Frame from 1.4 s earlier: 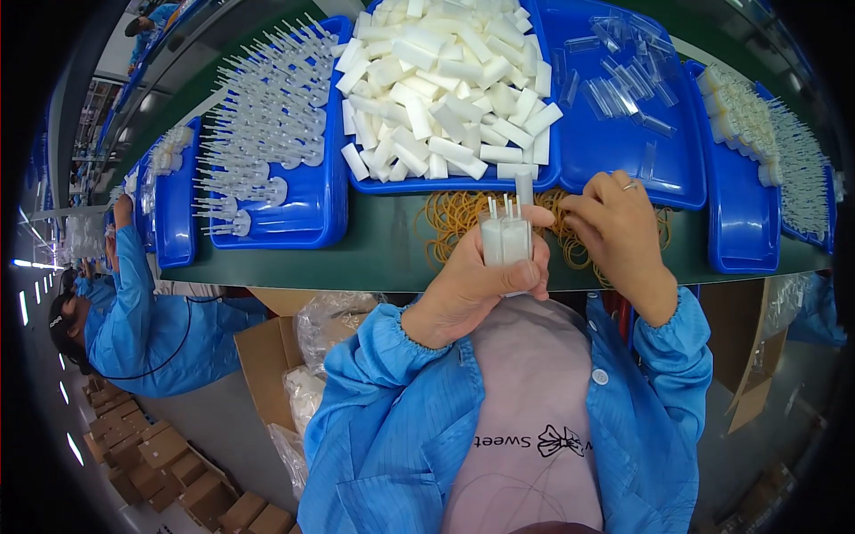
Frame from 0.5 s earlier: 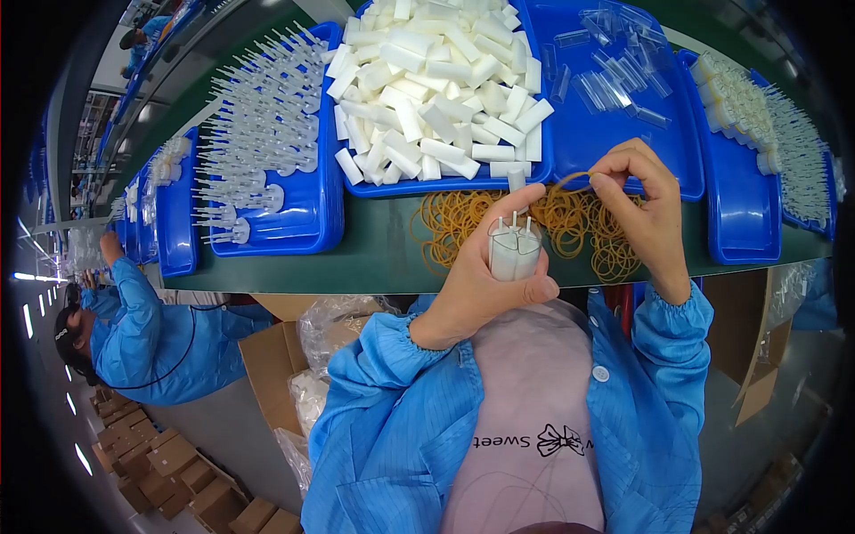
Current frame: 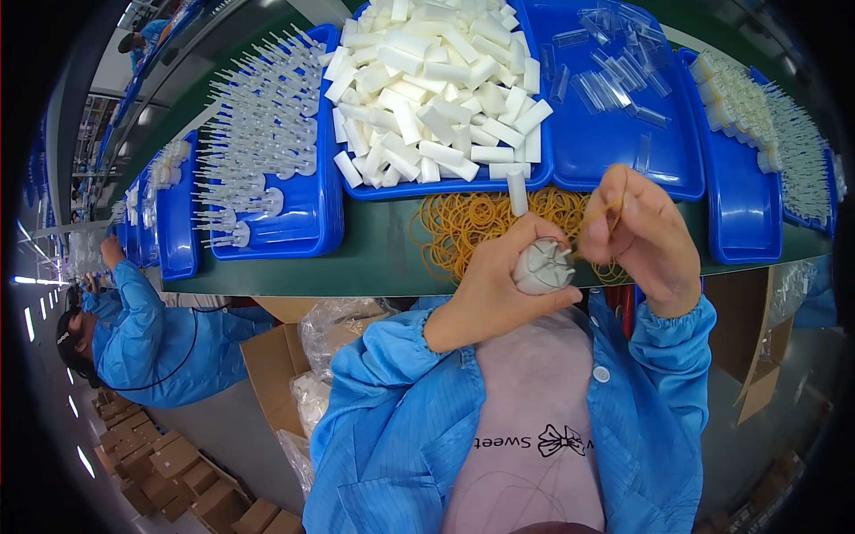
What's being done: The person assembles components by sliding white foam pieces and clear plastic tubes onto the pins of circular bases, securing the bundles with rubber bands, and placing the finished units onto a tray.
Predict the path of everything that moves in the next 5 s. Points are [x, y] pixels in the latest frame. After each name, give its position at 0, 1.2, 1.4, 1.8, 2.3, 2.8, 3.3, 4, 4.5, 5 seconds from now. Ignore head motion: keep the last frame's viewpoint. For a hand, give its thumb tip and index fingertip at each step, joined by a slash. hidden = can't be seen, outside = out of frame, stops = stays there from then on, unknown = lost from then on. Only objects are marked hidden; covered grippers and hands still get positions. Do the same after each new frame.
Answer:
bundle of foam and clear tubes on a pin base: [542, 266] [524, 272] [556, 298] [493, 260] [482, 260] [491, 263] [480, 287] [450, 299] [479, 302] [492, 292]
yellow rubber band: [616, 214] [576, 255] [550, 261] [493, 276] hidden hidden hidden hidden hidden hidden
left hand: [575, 295]/[563, 232] [500, 266]/[526, 184] [551, 283]/[557, 201] [426, 199]/[550, 214] [493, 271]/[523, 237] [490, 265]/[535, 222] [488, 297]/[527, 252] [444, 308]/[495, 265] [475, 313]/[529, 272] [490, 298]/[540, 263]
right hand: [618, 210]/[607, 209] [562, 300]/[551, 203] [536, 301]/[525, 265] [616, 347]/[592, 326] [597, 330]/[595, 333] [594, 283]/[592, 285] [591, 290]/[590, 290] [582, 319]/[584, 318] [587, 322]/[589, 320] [622, 341]/[621, 339]

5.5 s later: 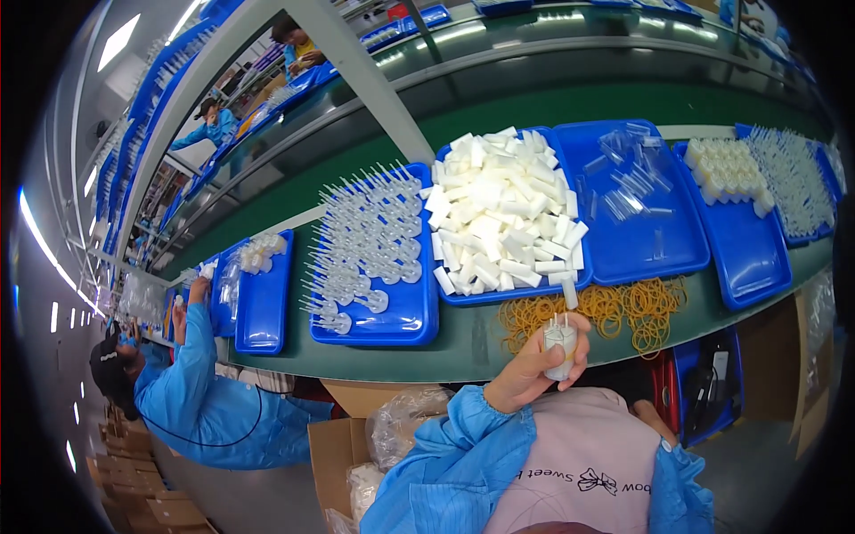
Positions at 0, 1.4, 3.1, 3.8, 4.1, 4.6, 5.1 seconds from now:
bundle of foam and clear tubes on a pin base: [558, 348] [598, 332] [607, 336] [609, 342] stops
yellow rubber band: hidden [601, 335] [610, 333] [612, 341] stops
flat metal tool: hidden [633, 293] [637, 300] [632, 309] [634, 308] stops
left hand: [562, 348]/[588, 324] [588, 312]/[602, 296] [599, 307]/[613, 308] [602, 313]/[618, 315] stops
right hand: [638, 416]/[636, 414] [652, 275]/[652, 278] [651, 274]/[651, 289] [643, 284]/[644, 297] [644, 283]/[646, 295] [642, 285]/[646, 298] [646, 289]/[650, 302]

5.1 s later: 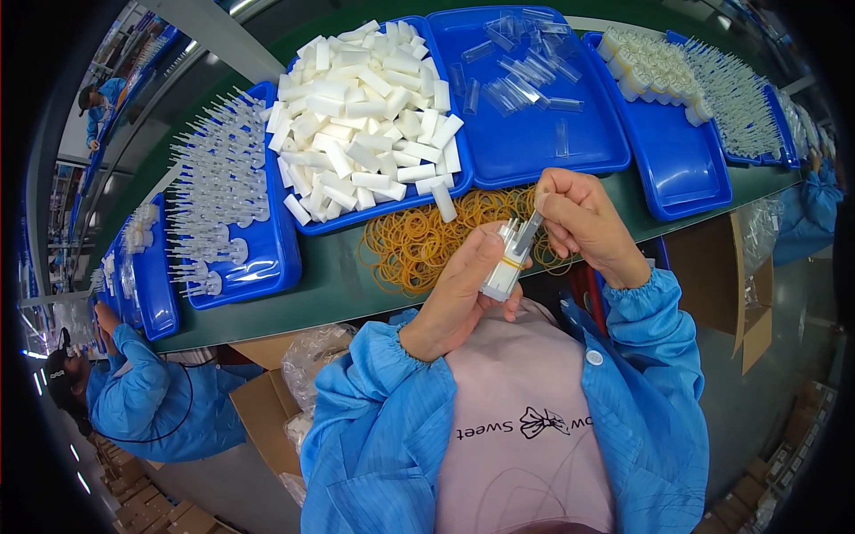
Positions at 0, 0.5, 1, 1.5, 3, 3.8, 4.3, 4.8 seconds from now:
bundle of foam and clear tubes on a pin base: [506, 264] [503, 263] [505, 267] [505, 261] [503, 248] [511, 256] [514, 251] [519, 252]
flat metal tool: [529, 232] [549, 207] [533, 225] [529, 225] [565, 220] [554, 238] [554, 235] [571, 215]
left hand: [489, 230]/[516, 231] [483, 227]/[513, 227] [486, 225]/[521, 228] [487, 226]/[519, 228] [533, 275]/[513, 213] [534, 282]/[527, 219] [541, 270]/[531, 224] [540, 263]/[540, 225]
right hand: [539, 200]/[547, 216] [559, 181]/[562, 196] [539, 189]/[549, 204] [542, 190]/[548, 207] [599, 189]/[592, 198] [574, 199]/[570, 211] [567, 212]/[562, 219] [600, 202]/[592, 203]

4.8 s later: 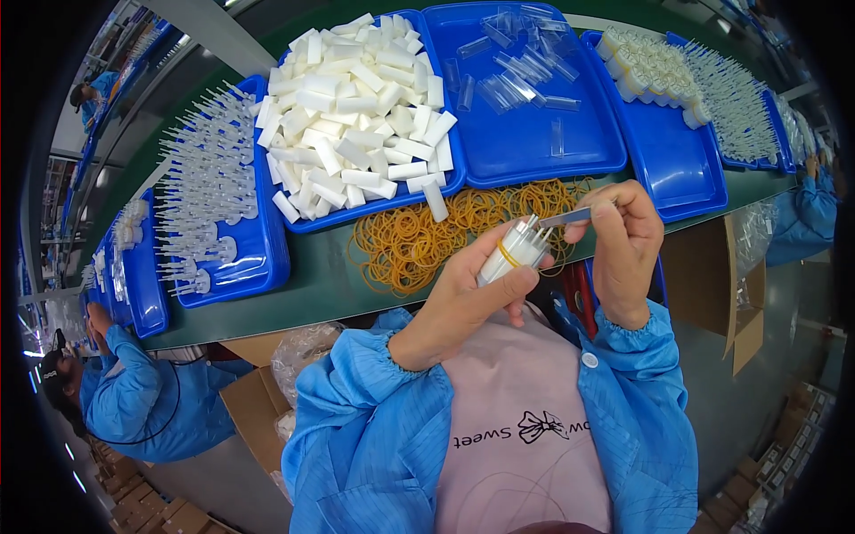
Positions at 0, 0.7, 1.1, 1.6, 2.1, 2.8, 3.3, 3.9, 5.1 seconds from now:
bundle of foam and clear tubes on a pin base: [513, 255] [509, 252] [513, 261] [632, 165] [692, 113] stops
yellow rubber band: [509, 255] [497, 251] [501, 253] [626, 163] hidden hidden hidden hidden hidden
flat metal tool: [566, 218] [598, 199] [586, 245] hidden hidden hidden hidden hidden hidden
left hand: [534, 267]/[534, 226] [518, 274]/[526, 218] [509, 251]/[532, 230] [411, 234]/[440, 177] [277, 267]/[312, 220] [327, 251]/[346, 222] [347, 249]/[355, 222] [344, 263]/[348, 235] [385, 270]/[394, 249]
right hand: [596, 206]/[588, 206] [604, 190]/[595, 195] [550, 283]/[537, 217] [633, 184]/[646, 154] [682, 110]/[700, 106] [708, 120]/[700, 107] [707, 122]/[694, 106] [692, 164]/[684, 145] [549, 293]/[538, 284]

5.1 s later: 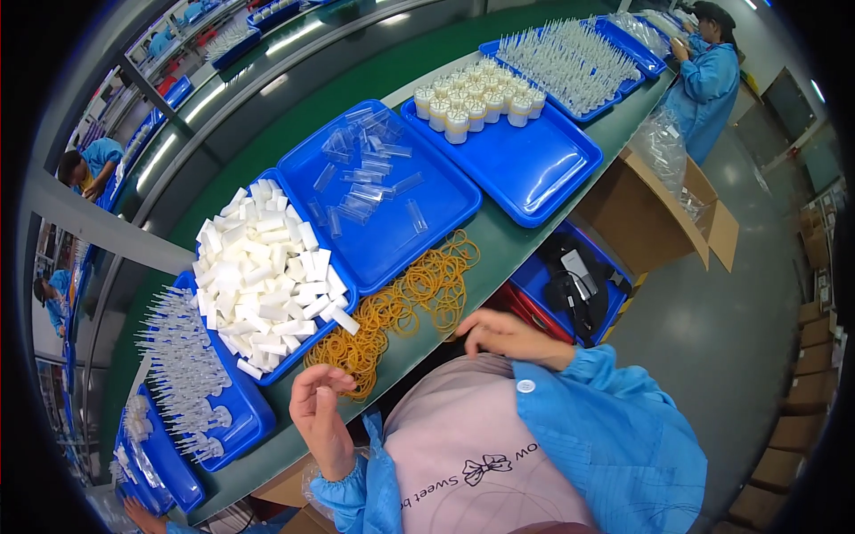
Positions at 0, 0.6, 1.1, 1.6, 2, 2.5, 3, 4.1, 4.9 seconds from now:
circular plastic base with pins: [219, 417] [219, 417] [219, 417] [219, 417] [219, 417] [212, 376] [211, 355] [303, 423] [328, 411]
white foam piece: [345, 320] [345, 320] [345, 320] [345, 320] [345, 320] [362, 318] [380, 314] [453, 315] [337, 335]
left hand: [323, 387]/[326, 369] [331, 391]/[334, 375] [326, 407]/[329, 388] [298, 440]/[300, 420] [249, 428]/[244, 422] [228, 385]/[208, 375] [226, 368]/[216, 366] [317, 429]/[302, 411] [338, 426]/[330, 413]
right hand: [482, 337]/[471, 335] [540, 385]/[528, 376] [474, 359]/[475, 356] [501, 368]/[505, 365] [415, 312]/[396, 298] [348, 318]/[329, 299] [371, 322]/[371, 315] [443, 312]/[439, 300] [322, 322]/[327, 317]

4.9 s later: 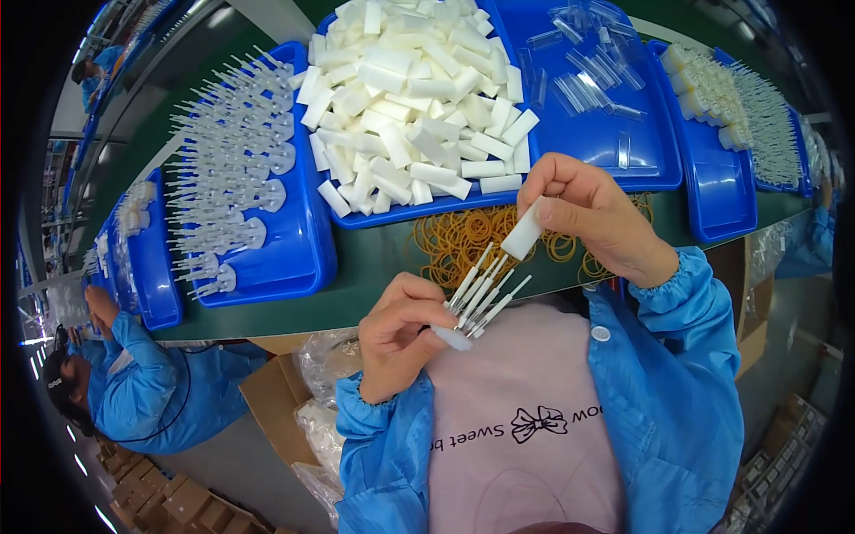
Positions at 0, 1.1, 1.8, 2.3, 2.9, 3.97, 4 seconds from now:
circular plastic base with pins: [464, 322] [422, 285] [440, 301] [448, 289] [471, 304] [472, 332] [471, 334]
white foam piece: [525, 231] [428, 254] [451, 266] [467, 256] [498, 283] [497, 310] [496, 312]
white foam piece: hidden hidden [419, 136] [484, 167] [511, 227] [508, 298] [506, 300]
left hand: [448, 336]/[450, 317] [419, 298]/[398, 280] [425, 308]/[413, 287] [439, 291]/[439, 275] [459, 327]/[478, 309] [472, 328]/[450, 304] [471, 329]/[443, 302]
right hand: [537, 211]/[529, 203] [428, 147]/[426, 123] [419, 148]/[424, 125] [476, 140]/[477, 151] [504, 202]/[511, 208] [517, 283]/[524, 273] [515, 288]/[522, 278]

